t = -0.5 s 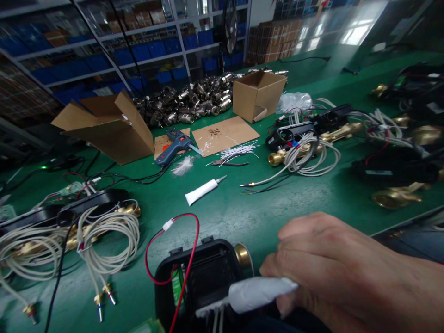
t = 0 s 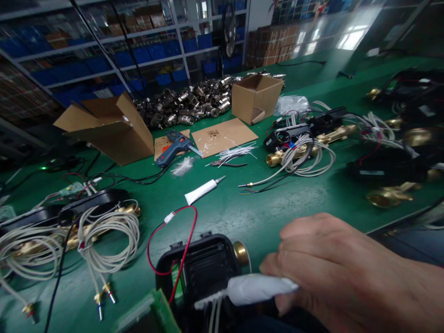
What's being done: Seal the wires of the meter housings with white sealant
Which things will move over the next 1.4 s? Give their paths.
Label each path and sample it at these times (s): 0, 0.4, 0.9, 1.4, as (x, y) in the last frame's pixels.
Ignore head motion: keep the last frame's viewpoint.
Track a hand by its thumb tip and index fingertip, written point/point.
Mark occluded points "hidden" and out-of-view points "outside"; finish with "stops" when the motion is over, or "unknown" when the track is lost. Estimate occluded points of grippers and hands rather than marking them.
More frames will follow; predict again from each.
white sealant tube: (255, 289) (255, 291) (256, 309) (256, 304)
right hand: (298, 272)/(279, 302) (308, 280)/(289, 312) (322, 314)/outside (321, 313)/(287, 321)

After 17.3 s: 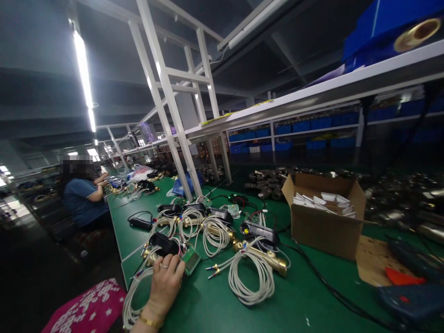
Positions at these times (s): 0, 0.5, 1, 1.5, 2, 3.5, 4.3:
black meter housing with wired circuit board: (165, 248) (170, 237) hidden hidden hidden hidden hidden
left hand: (181, 265)/(183, 265) (184, 211)/(179, 215) (443, 331)/(362, 311) unknown

